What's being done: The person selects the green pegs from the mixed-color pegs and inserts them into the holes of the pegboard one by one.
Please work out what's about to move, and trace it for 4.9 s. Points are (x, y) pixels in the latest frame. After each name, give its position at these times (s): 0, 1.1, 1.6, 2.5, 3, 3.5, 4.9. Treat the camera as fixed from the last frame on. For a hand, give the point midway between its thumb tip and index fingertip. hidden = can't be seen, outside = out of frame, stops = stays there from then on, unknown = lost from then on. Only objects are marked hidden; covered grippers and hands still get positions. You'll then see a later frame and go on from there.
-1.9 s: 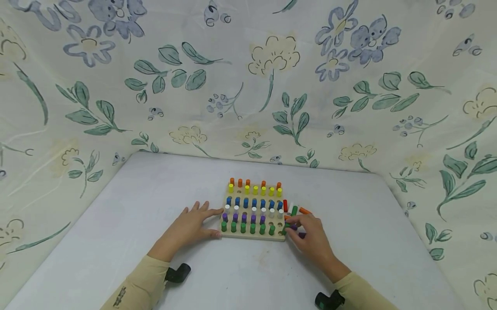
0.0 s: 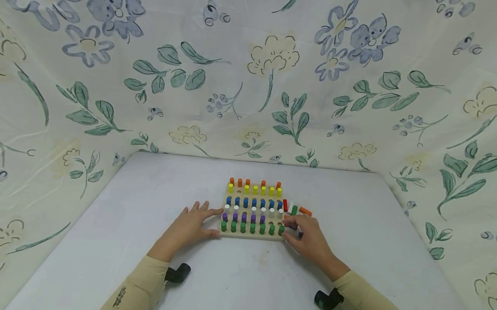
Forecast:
right hand: (270, 227) (279, 220) (281, 217) (281, 211) (279, 209) (279, 208) (281, 204)

